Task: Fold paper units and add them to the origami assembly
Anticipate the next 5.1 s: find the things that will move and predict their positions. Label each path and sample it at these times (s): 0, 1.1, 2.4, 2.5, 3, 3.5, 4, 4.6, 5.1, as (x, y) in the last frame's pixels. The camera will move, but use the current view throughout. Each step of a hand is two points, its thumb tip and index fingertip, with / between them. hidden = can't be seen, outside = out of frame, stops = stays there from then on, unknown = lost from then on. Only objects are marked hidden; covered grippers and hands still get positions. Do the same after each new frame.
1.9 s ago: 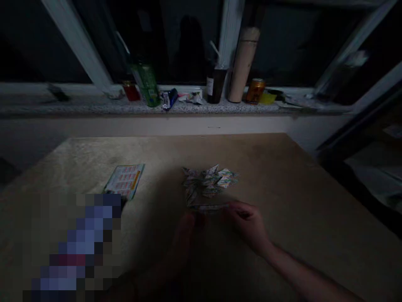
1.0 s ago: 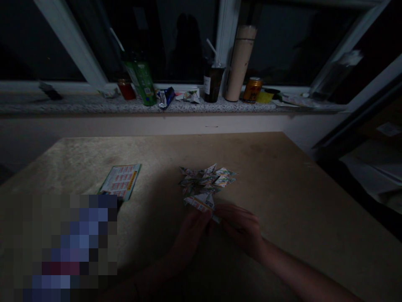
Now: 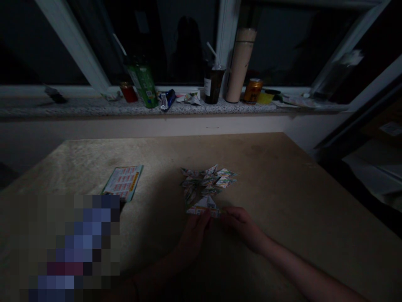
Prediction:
folded printed paper unit: (205, 208) (206, 212) (208, 213) (208, 213) (212, 209) (213, 205) (219, 208) (227, 218) (228, 218)
left hand: (210, 208)/(209, 225) (212, 214)/(212, 232) (211, 215)/(211, 233) (212, 215)/(213, 233) (204, 210)/(208, 218) (202, 207)/(207, 220) (211, 212)/(212, 227) stops
right hand: (220, 216)/(225, 228) (222, 209)/(226, 234) (218, 216)/(217, 233) (217, 220)/(217, 236) (223, 213)/(232, 230) (225, 211)/(234, 228) (220, 211)/(217, 211) stops

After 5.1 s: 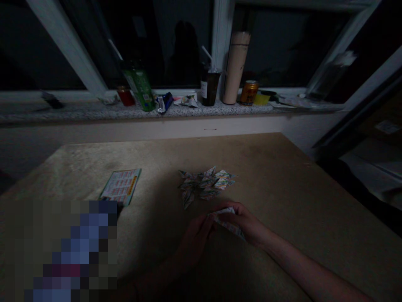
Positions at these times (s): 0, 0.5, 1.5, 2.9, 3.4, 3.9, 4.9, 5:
left hand: (213, 215)/(213, 230) (205, 211)/(211, 232) (208, 213)/(211, 218) (211, 220)/(214, 229) (211, 221)/(216, 229) (213, 220)/(215, 229) (211, 224)/(216, 235) (212, 224)/(218, 233)
right hand: (219, 218)/(215, 213) (217, 219)/(213, 216) (218, 217)/(219, 209) (215, 219)/(217, 222) (215, 217)/(217, 221) (217, 217)/(221, 220) (219, 222)/(223, 223) (220, 223)/(222, 223)

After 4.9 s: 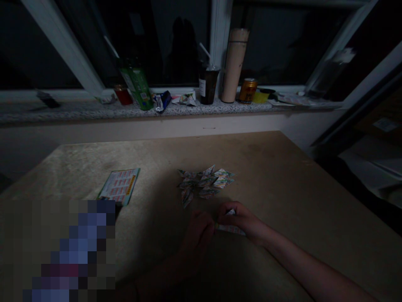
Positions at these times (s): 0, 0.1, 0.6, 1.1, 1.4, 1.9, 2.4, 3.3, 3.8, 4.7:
folded printed paper unit: (230, 223) (230, 223) (227, 222) (213, 205) (206, 203) (207, 204) (205, 206) (215, 210) (214, 208) (205, 207)
left hand: (210, 223)/(216, 234) (211, 223)/(217, 232) (220, 232)/(222, 224) (212, 213)/(212, 225) (207, 208)/(207, 220) (208, 210)/(205, 195) (208, 212)/(204, 196) (216, 216)/(215, 204) (215, 213)/(219, 229) unknown
right hand: (218, 221)/(222, 222) (219, 222)/(222, 222) (219, 214)/(221, 217) (224, 198)/(216, 204) (217, 208)/(217, 224) (216, 210)/(219, 224) (214, 214)/(217, 224) (217, 218)/(213, 202) (220, 215)/(215, 200) (217, 222)/(205, 213)

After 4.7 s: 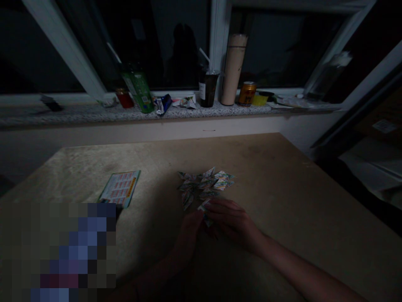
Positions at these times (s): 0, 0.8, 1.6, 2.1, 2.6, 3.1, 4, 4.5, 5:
folded printed paper unit: (205, 210) (211, 212) (217, 217) (216, 221) (216, 222) (221, 217) (213, 218) stops
right hand: (217, 224)/(206, 215) (219, 207)/(220, 218) (215, 215)/(215, 224) (218, 211)/(216, 226) (216, 211)/(216, 225) (209, 216)/(213, 225) (216, 207)/(216, 223) (216, 211)/(217, 228) (211, 223)/(215, 235)

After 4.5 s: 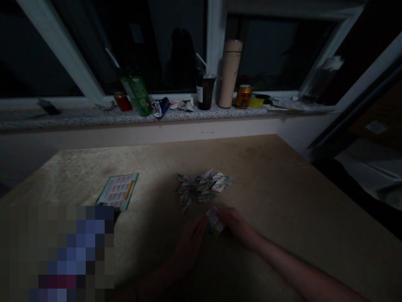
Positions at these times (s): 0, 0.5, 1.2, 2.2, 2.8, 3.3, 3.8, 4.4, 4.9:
folded printed paper unit: (215, 221) (213, 220) (211, 219) (215, 226) (217, 228) (207, 220) (207, 218) (209, 222) (208, 224)
left hand: (204, 219)/(209, 218) (202, 219)/(206, 224) (202, 216)/(206, 224) (205, 222)/(209, 231) (205, 221)/(210, 227) (192, 216)/(199, 218) (196, 218)/(199, 212) (201, 217)/(205, 213) (209, 224)/(208, 216)
right hand: (215, 213)/(216, 230) (210, 225)/(214, 237) (208, 227)/(217, 241) (215, 212)/(216, 226) (215, 212)/(213, 216) (211, 235)/(206, 218) (213, 230)/(209, 221) (214, 219)/(214, 222) (214, 221)/(214, 220)

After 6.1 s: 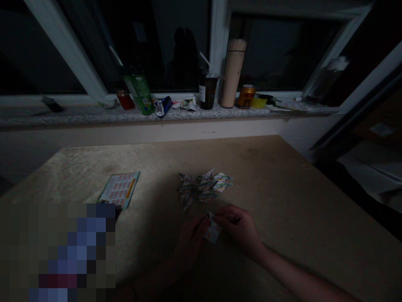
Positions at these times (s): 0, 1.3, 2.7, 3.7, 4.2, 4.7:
folded printed paper unit: (212, 227) (216, 226) (221, 227) (220, 236) (219, 241) (215, 232)
left hand: (207, 219)/(211, 228) (209, 220)/(213, 226) (206, 226)/(208, 224) (212, 230)/(214, 238) (216, 235)/(220, 234) (211, 226)/(213, 232)
right hand: (214, 219)/(215, 219) (216, 215)/(214, 229) (215, 220)/(218, 231) (216, 216)/(220, 232) (214, 222)/(217, 244) (215, 218)/(218, 239)

